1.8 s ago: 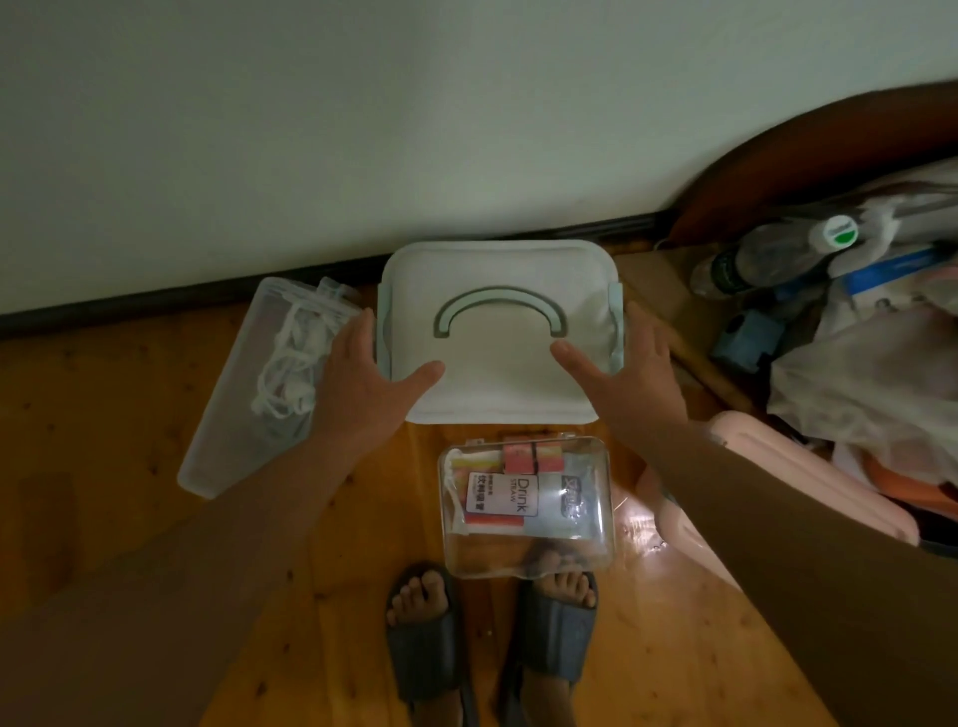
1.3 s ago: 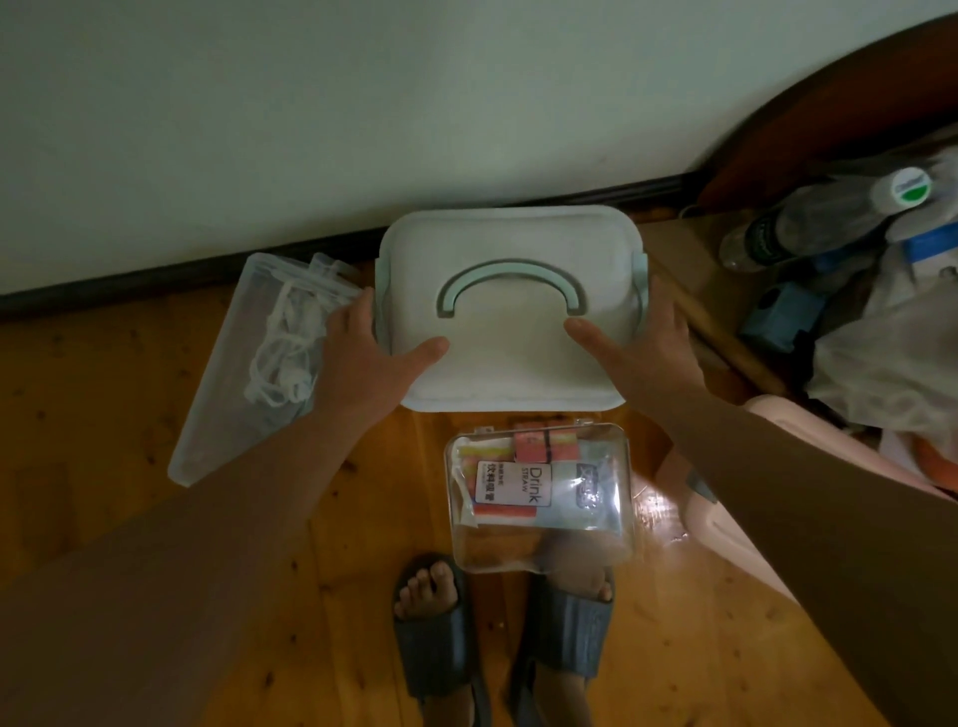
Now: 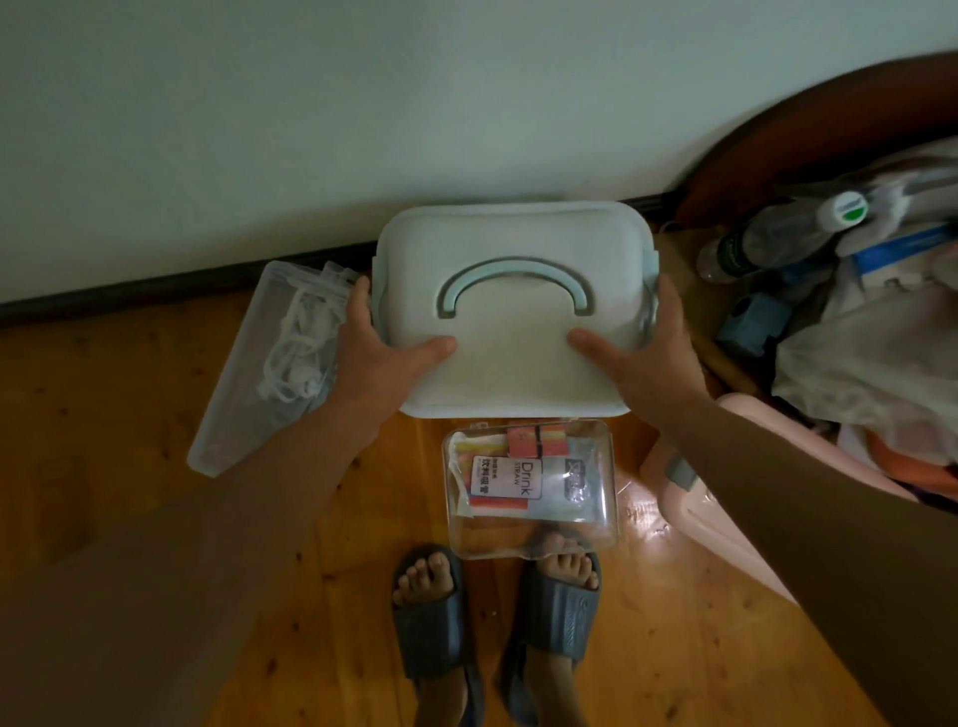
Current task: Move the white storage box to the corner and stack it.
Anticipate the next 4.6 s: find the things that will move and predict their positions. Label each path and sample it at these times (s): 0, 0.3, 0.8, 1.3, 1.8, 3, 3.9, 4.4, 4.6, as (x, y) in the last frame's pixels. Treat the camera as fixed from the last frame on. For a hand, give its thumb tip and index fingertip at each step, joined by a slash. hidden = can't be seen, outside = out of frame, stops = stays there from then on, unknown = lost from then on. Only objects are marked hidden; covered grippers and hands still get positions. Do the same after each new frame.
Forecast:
white storage box with green handle: (515, 309) (507, 309) (445, 333) hidden hidden hidden hidden hidden hidden
left hand: (452, 337)/(360, 275) (435, 340)/(338, 273) (343, 372)/(217, 295) outside unknown
right hand: (575, 329)/(658, 273) (577, 331)/(671, 264) (557, 353)/(688, 246) (477, 387)/(828, 61) unknown

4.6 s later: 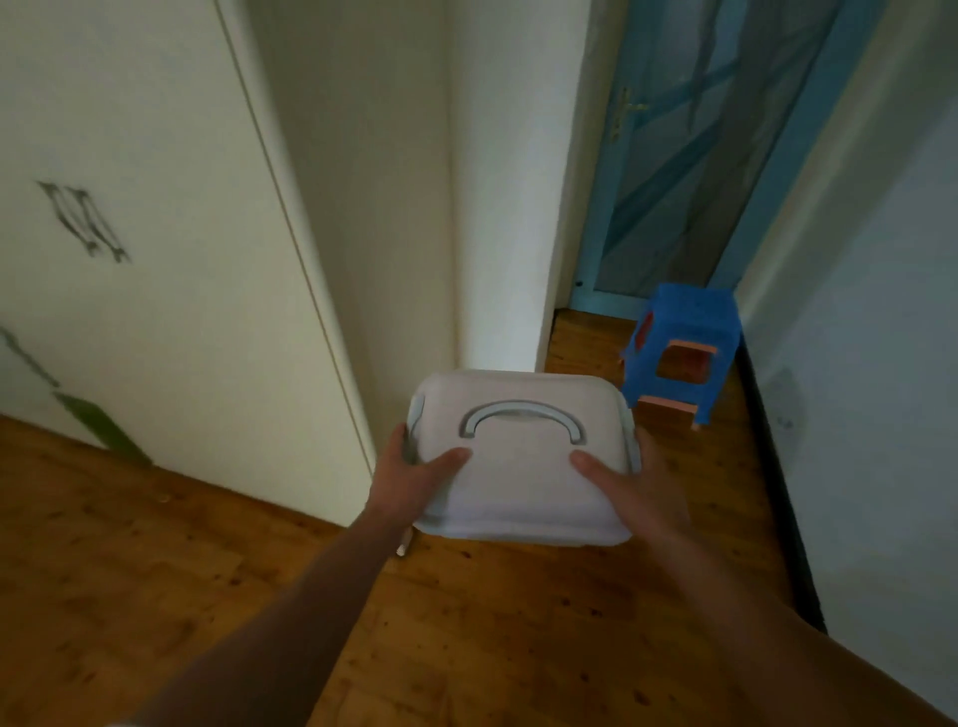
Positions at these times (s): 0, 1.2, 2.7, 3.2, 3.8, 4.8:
white storage box with green handle: (521, 456) (164, 494) outside outside outside outside
left hand: (466, 444)/(422, 421) (73, 528)/(6, 539) outside outside outside outside
right hand: (572, 451)/(632, 420) (209, 461)/(281, 403) outside outside outside outside

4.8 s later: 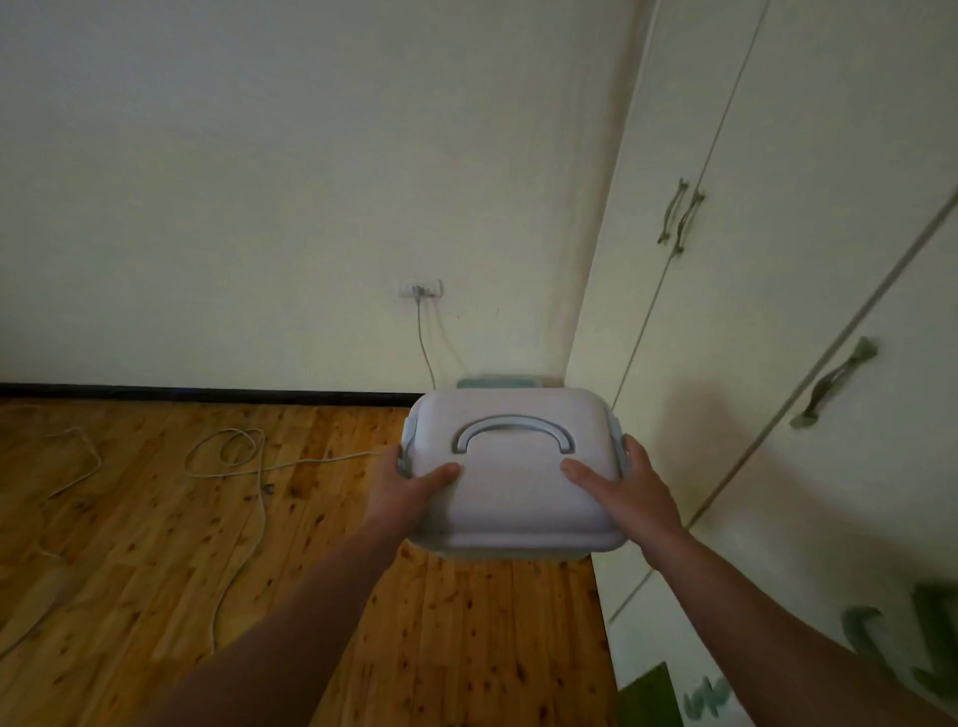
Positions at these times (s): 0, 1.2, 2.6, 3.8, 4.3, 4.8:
white storage box with green handle: (513, 468) (519, 334) (509, 358) (503, 399) stops
left hand: (458, 463)/(409, 444) (489, 295)/(453, 296) (484, 320)/(470, 321) (480, 372)/(467, 371) (481, 371)/(467, 369) (479, 360)/(463, 359)
right hand: (564, 457)/(620, 430) (552, 288)/(584, 287) (528, 314)/(554, 317) (519, 365)/(540, 364) (520, 367)/(541, 366) (520, 359)/(541, 357)

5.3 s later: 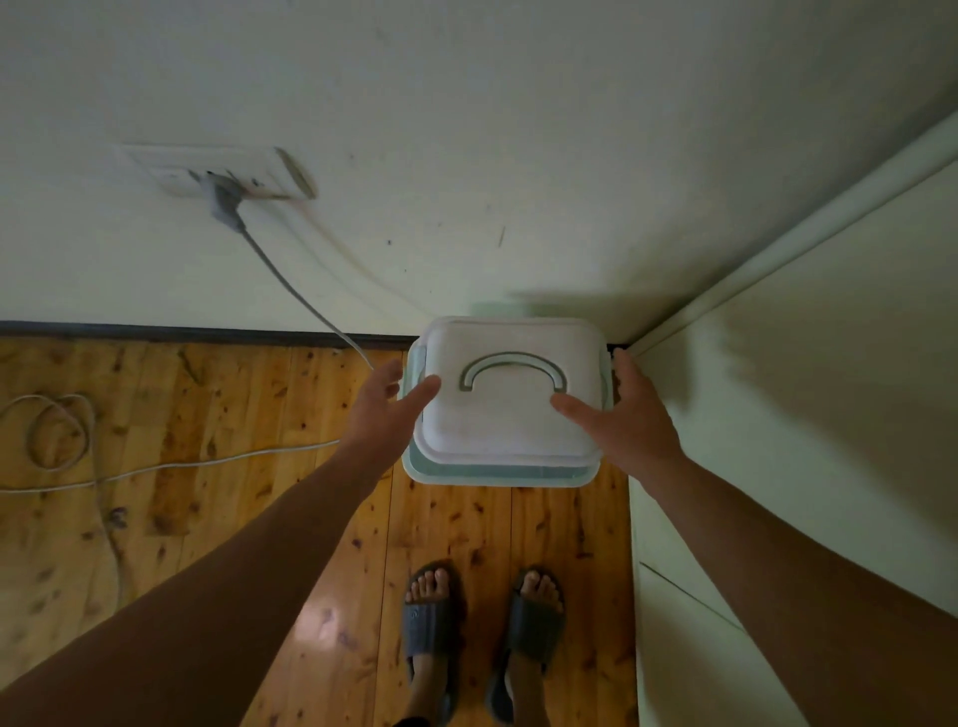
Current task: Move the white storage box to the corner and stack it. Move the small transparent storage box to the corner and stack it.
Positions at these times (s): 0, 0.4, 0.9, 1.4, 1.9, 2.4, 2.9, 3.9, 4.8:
left hand: (432, 375)/(408, 358) (418, 359)/(387, 336) (414, 301)/(375, 233) unknown
right hand: (551, 394)/(613, 345) (538, 397)/(608, 339) (577, 341)/(665, 266) unknown

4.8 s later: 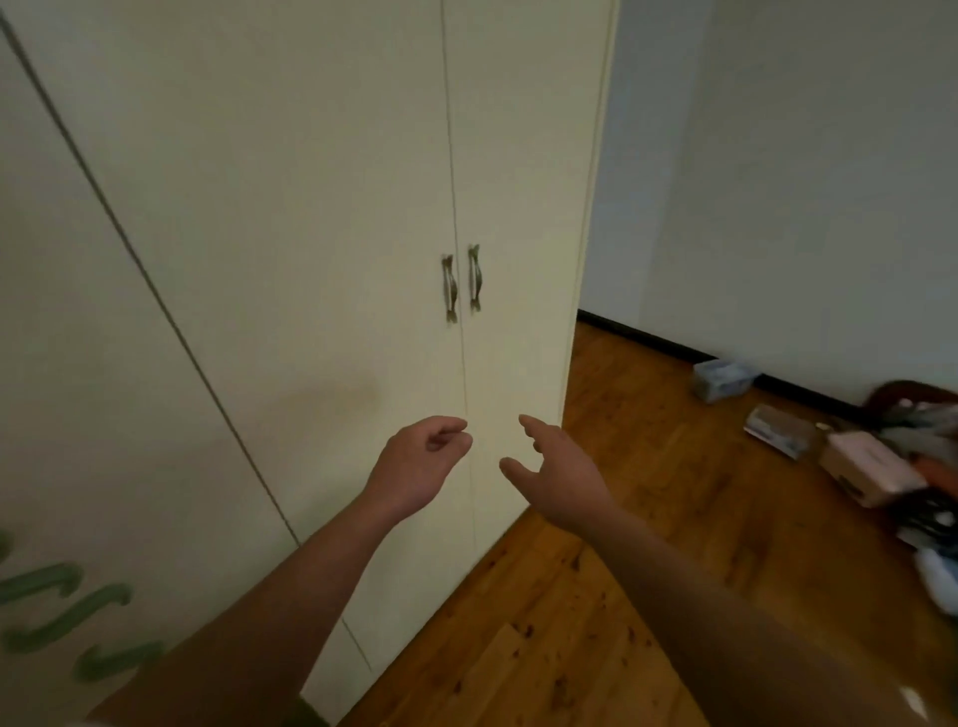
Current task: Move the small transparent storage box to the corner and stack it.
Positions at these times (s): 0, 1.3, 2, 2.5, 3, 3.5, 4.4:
left hand: (470, 435)/(468, 422) (695, 307)/(698, 306) (819, 281)/(820, 284) (829, 261)/(830, 266) (825, 244)/(825, 249) (856, 247)/(853, 255) (849, 268)/(845, 276)
right hand: (499, 452)/(521, 408) (709, 330)/(740, 312) (856, 303)/(877, 297) (867, 285)/(888, 284) (866, 268)/(888, 269) (921, 270)/(930, 273) (905, 292)/(916, 299)

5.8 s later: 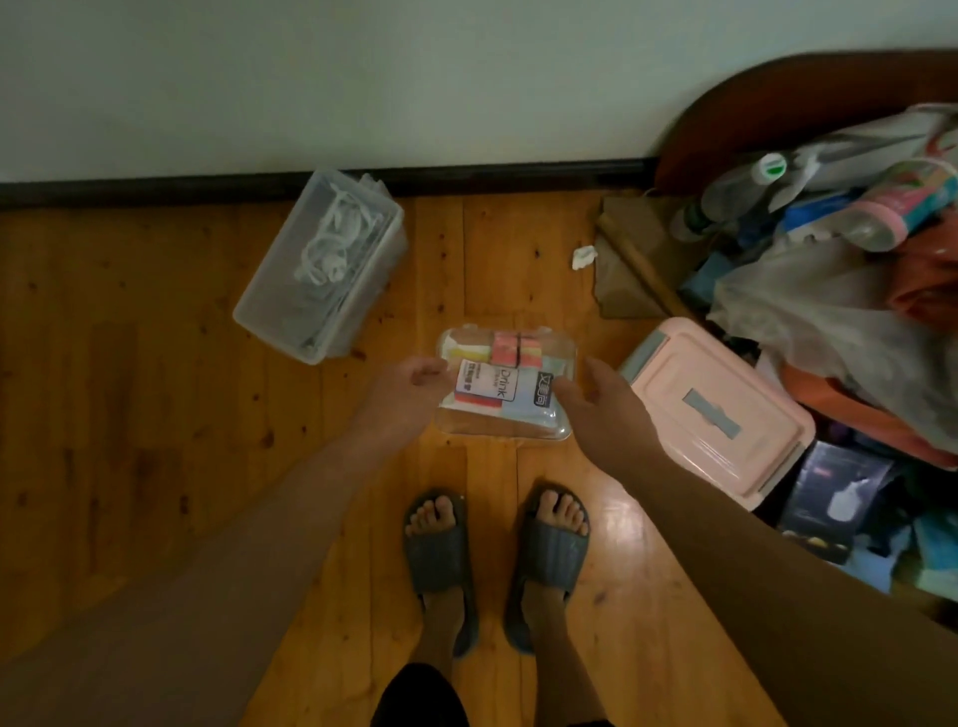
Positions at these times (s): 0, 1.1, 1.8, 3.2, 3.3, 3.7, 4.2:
small transparent box of drink straws: (506, 382) (506, 383) (502, 390) (449, 340) (432, 328) (248, 243) hidden
left hand: (452, 369)/(448, 356) (461, 374)/(443, 370) (466, 375)/(454, 374) (324, 273)/(352, 291) (276, 247)/(325, 278) outside unknown
right hand: (553, 374)/(564, 366) (536, 373)/(562, 372) (533, 380)/(541, 379) (530, 293)/(555, 303) (525, 276)/(559, 288) unknown

